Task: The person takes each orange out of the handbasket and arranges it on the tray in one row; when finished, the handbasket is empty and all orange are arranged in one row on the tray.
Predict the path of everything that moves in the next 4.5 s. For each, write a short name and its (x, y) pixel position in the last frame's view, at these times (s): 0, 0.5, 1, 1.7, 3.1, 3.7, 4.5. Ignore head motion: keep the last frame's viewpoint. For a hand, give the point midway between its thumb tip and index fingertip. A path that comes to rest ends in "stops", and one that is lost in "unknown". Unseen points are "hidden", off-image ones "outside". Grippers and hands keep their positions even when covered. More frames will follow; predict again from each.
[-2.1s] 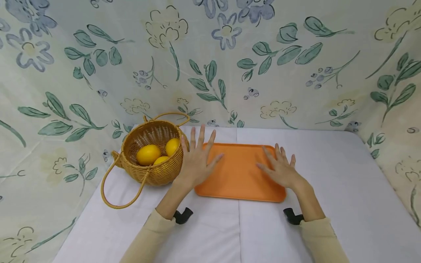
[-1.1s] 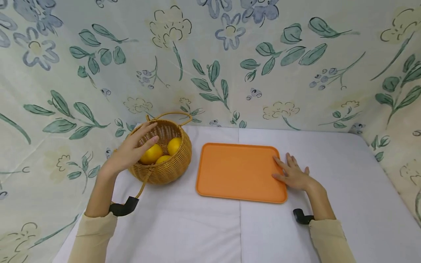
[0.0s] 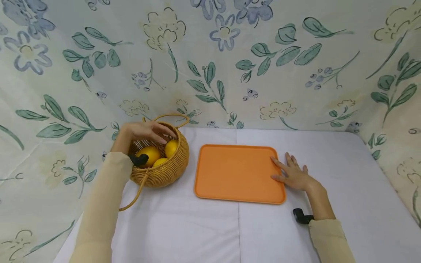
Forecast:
left hand: (173, 140) (171, 146) (169, 150) (173, 149) (170, 147) stops

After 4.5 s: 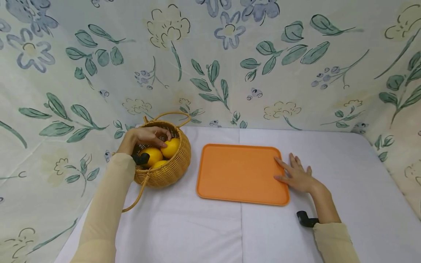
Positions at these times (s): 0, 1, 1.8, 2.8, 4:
yellow orange: (170, 148) (168, 148) (169, 148) (165, 139) (206, 133)
left hand: (171, 145) (172, 144) (174, 142) (170, 134) (209, 126)

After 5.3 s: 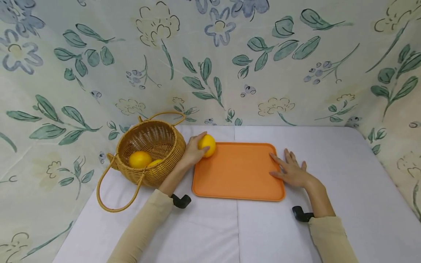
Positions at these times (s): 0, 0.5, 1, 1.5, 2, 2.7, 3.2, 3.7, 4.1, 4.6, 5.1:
left hand: (211, 140) (212, 140) (210, 140) (210, 140) (210, 138) (192, 119) (162, 104) (158, 126) (155, 144) (152, 156) (156, 154)

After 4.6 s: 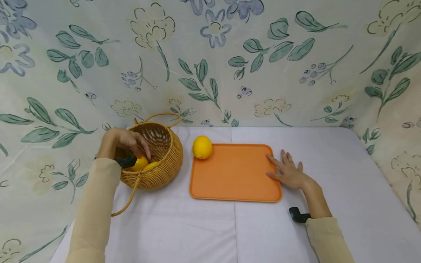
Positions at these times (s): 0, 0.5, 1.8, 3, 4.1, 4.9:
yellow orange: (138, 163) (139, 162) (144, 159) (151, 152) (153, 150) (154, 143)
left hand: (148, 158) (152, 156) (154, 155) (158, 148) (160, 146) (160, 139)

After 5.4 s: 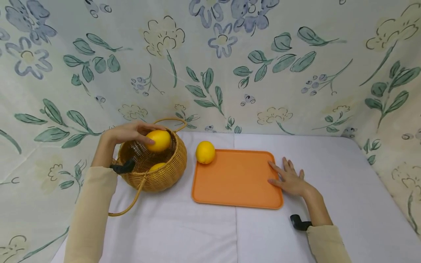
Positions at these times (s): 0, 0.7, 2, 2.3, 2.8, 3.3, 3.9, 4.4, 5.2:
yellow orange: (158, 140) (168, 126) (233, 155) (232, 156) (231, 155) (228, 152) (226, 151) (226, 152) (231, 156)
left hand: (162, 136) (170, 121) (239, 152) (239, 155) (238, 156) (236, 153) stops

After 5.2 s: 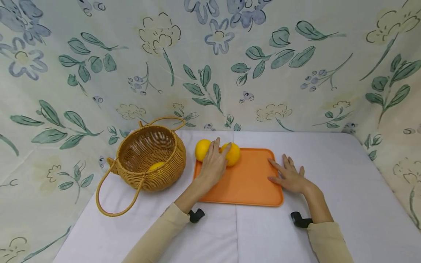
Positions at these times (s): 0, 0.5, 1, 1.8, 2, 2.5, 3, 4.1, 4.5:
left hand: (233, 152) (235, 155) (226, 150) (165, 131) (162, 136) (163, 150) (166, 149) (164, 163) (165, 164)

